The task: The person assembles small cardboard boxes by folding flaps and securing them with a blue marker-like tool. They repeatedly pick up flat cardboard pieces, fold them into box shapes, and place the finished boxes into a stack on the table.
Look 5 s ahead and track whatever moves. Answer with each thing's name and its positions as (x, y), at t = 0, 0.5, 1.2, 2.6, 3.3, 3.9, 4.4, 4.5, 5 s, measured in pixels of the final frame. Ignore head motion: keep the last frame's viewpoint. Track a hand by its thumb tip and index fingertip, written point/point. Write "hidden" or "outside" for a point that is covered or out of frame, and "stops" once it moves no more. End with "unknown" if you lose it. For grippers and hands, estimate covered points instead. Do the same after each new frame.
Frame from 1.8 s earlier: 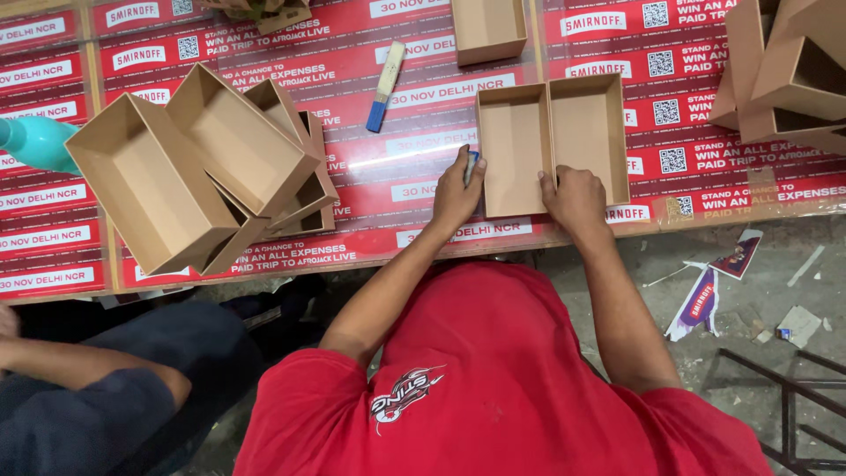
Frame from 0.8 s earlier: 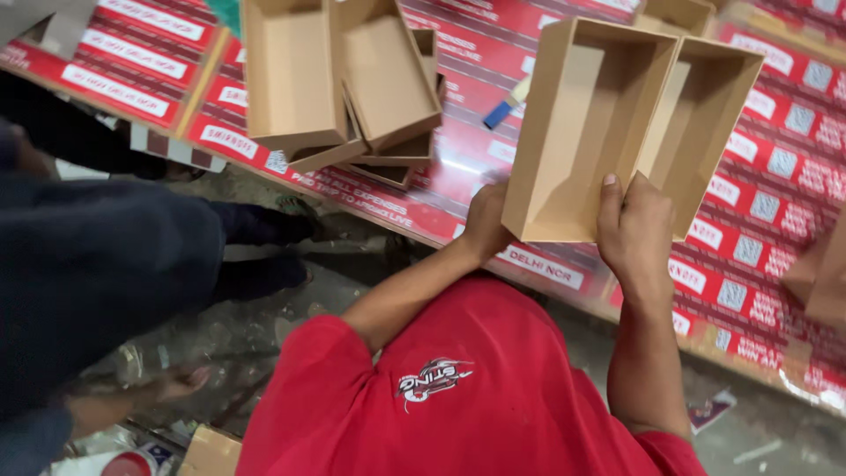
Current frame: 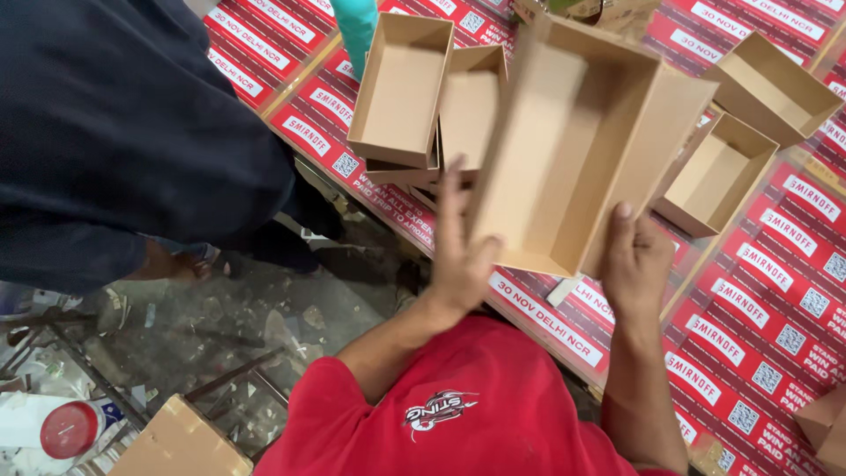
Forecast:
open brown cardboard box: (562, 148) (259, 127) (292, 128) (465, 51) (465, 66) stops
open brown cardboard box: (671, 132) (542, 74) (477, 71) (476, 143) stops
open brown cardboard box: (714, 175) (714, 175) (714, 175) (714, 175) (714, 175) (680, 221) (667, 269) (676, 281) (667, 276)
flat stick with small blue tip: (563, 291) (563, 291) (563, 291) (563, 291) (563, 291) (563, 291) (566, 269) (564, 258) (599, 250)
left hand: (493, 237)/(456, 156) (316, 242)/(240, 192) (313, 232)/(258, 176) (379, 134)/(365, 118) (366, 158)/(358, 143) (541, 293)/(543, 281) (559, 278)/(563, 263) (553, 277)/(558, 263) (601, 243)/(620, 227)
right hand: (620, 204)/(606, 231) (495, 98)/(509, 122) (424, 72)/(442, 115) (518, 57)/(525, 50) (549, 57)/(561, 42) (621, 258)/(642, 268) (704, 320)/(709, 311) (697, 332)/(718, 315) (666, 318)/(692, 304)

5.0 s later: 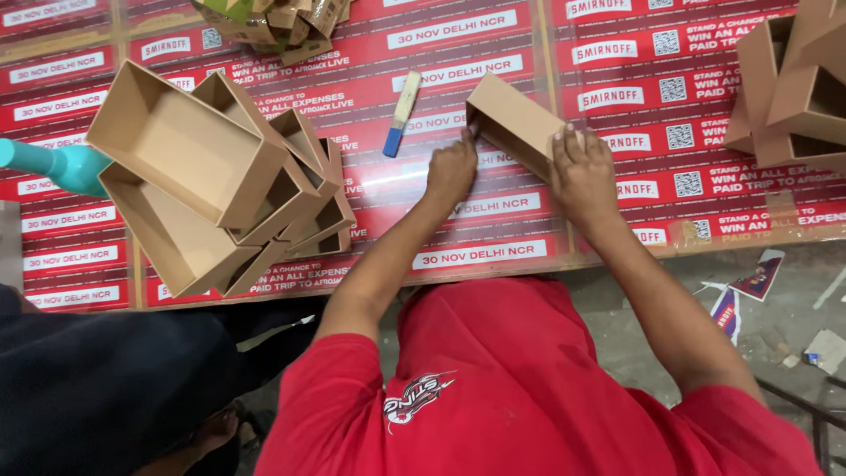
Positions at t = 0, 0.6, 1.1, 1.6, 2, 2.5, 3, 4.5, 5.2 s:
open brown cardboard box: (522, 128) (549, 98) (528, 126) (500, 172) (493, 161) (500, 170) (496, 156) (532, 149) (556, 159)
flat stick with small blue tip: (465, 152) (498, 201) (461, 125) (469, 115) (517, 223) (472, 109) (529, 218) (533, 103) (558, 112)
left hand: (461, 145)/(462, 119) (484, 219)/(486, 209) (457, 145)/(454, 113) (452, 135)/(468, 106) (492, 246)/(512, 219) (458, 124)/(466, 99) (498, 233)/(522, 207) (506, 120)/(527, 101) (526, 121)/(553, 110)
right hand: (551, 161)/(559, 133) (553, 162)/(566, 117) (558, 170)/(557, 150) (521, 226)/(520, 188) (522, 230)/(517, 209) (521, 226)/(516, 198) (522, 220)/(515, 202) (527, 195)/(525, 171) (562, 183)/(551, 168)

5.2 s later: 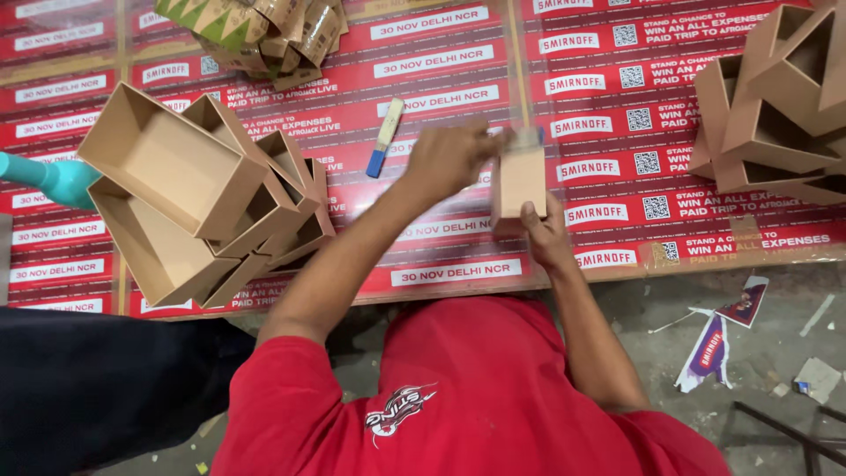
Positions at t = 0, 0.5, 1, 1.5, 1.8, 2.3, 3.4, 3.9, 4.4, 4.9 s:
open brown cardboard box: (520, 182) (497, 180) (495, 189) (506, 198) (508, 202) (514, 186) (520, 183) (522, 194) (528, 186) (519, 182)
flat stick with small blue tip: (516, 139) (509, 223) (495, 105) (509, 238) (463, 136) (491, 138) (458, 188) (572, 138) (500, 173) (463, 210)
left hand: (486, 147)/(512, 137) (488, 229)/(513, 211) (484, 117)/(493, 95) (477, 244)/(511, 226) (454, 143)/(462, 136) (483, 138)/(492, 130) (446, 204)/(451, 195) (572, 153)/(569, 144) (541, 210)/(543, 207) (450, 243)/(458, 213)
right hand: (525, 205)/(518, 191) (501, 241)/(502, 218) (501, 249)/(504, 225) (491, 247)/(491, 228) (505, 231)/(515, 208) (532, 168)/(572, 130) (501, 245)/(529, 202) (495, 251)/(516, 221) (497, 244)/(563, 225) (495, 254)/(524, 210)

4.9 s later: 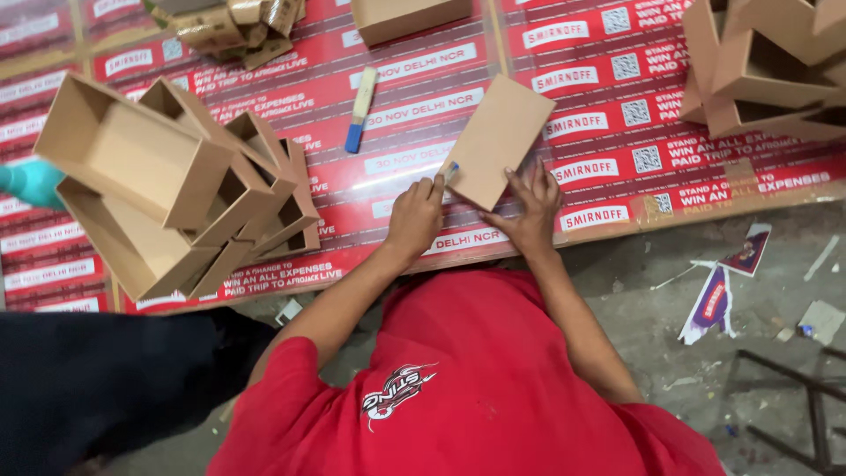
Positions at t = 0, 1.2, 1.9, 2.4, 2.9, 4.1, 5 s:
open brown cardboard box: (132, 151) (132, 151) (132, 151) (118, 139) (115, 122) (125, 120) (135, 138)
open brown cardboard box: (500, 141) (522, 118) (279, 41) (32, 237) (63, 211) (78, 201) (82, 216)
flat stick with small blue tip: (446, 176) (426, 161) stops
left hand: (434, 210)/(439, 179) (519, 165)/(518, 140) (321, 250)/(305, 222) (90, 296)/(70, 264) (125, 269)/(128, 258) (151, 278)/(136, 242) (250, 241)/(191, 178)
right hand: (482, 218)/(507, 170) (549, 133)/(525, 116) (413, 151)/(391, 91) (189, 177)/(134, 159) (185, 178)/(158, 188) (187, 183)/(162, 191) (326, 270)/(257, 213)

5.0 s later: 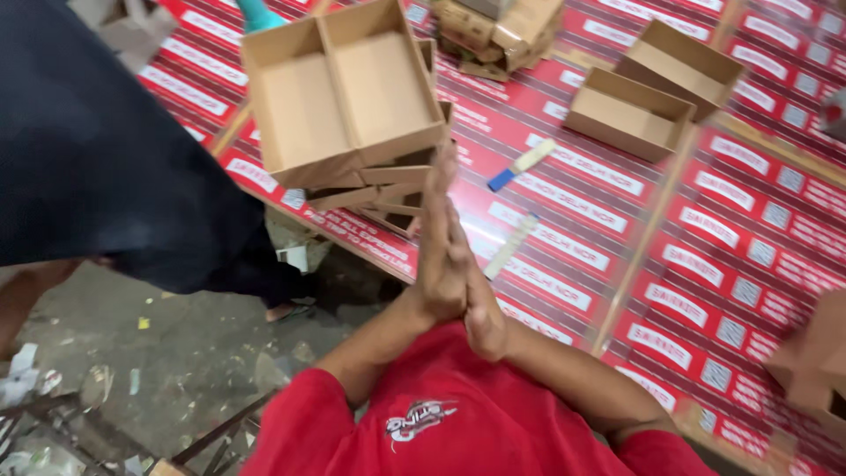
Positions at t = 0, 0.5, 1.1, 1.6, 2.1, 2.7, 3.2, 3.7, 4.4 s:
open brown cardboard box: (679, 69) (679, 69) (695, 53) (724, 170) (747, 320) (740, 327) stops
open brown cardboard box: (629, 115) (629, 115) (632, 108) (647, 194) (670, 319) (639, 288) (614, 280) (574, 273) (582, 263)
flat stick with small blue tip: (509, 249) (509, 249) (509, 249) (509, 249) (509, 249) (469, 238) (480, 244) (538, 280) (497, 359)
left hand: (463, 247)/(453, 167) (595, 256)/(605, 211) (554, 239)/(553, 210) (547, 242)/(547, 214) (521, 243)/(524, 221) (500, 261)/(497, 250) (502, 262)/(515, 248) (551, 290)/(573, 282) (506, 349)/(531, 347)
right hand: (485, 309)/(461, 221) (669, 237)/(590, 190) (672, 104)/(694, 79) (712, 218)/(718, 217) (712, 388)/(733, 383) (649, 329)/(674, 330) (567, 322)/(576, 327) (587, 336)/(574, 313) (612, 318)/(587, 297)

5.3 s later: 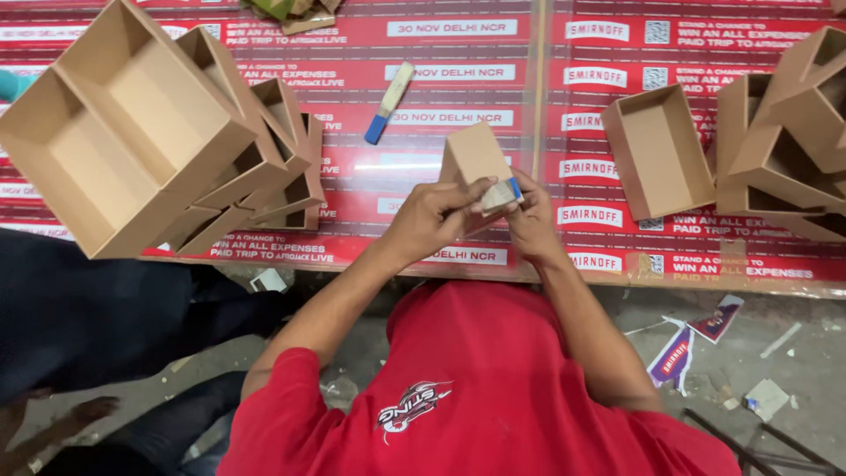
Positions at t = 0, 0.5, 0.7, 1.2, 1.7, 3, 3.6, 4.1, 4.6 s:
open brown cardboard box: (478, 172) (498, 165) (497, 169) (495, 155) (485, 168) (502, 176) (526, 184) (527, 183) (518, 183)
flat stick with small blue tip: (494, 197) (511, 184) (515, 209) (497, 203) (450, 63) (436, 101) (466, 140) (514, 240) hidden
left hand: (467, 208)/(486, 180) (477, 201)/(494, 191) (478, 224)/(508, 200) (475, 213)/(495, 186) (449, 67)/(450, 73) (435, 105)/(438, 98) (465, 145)/(468, 136) (520, 246)/(528, 235) (543, 196)/(543, 190)
right hand: (505, 205)/(491, 169) (547, 202)/(520, 170) (536, 201)/(518, 172) (505, 228)/(500, 210) (503, 225)/(499, 205) (513, 235)/(512, 212) (562, 218)/(590, 205) (511, 248)/(595, 219) (507, 255)/(578, 217)

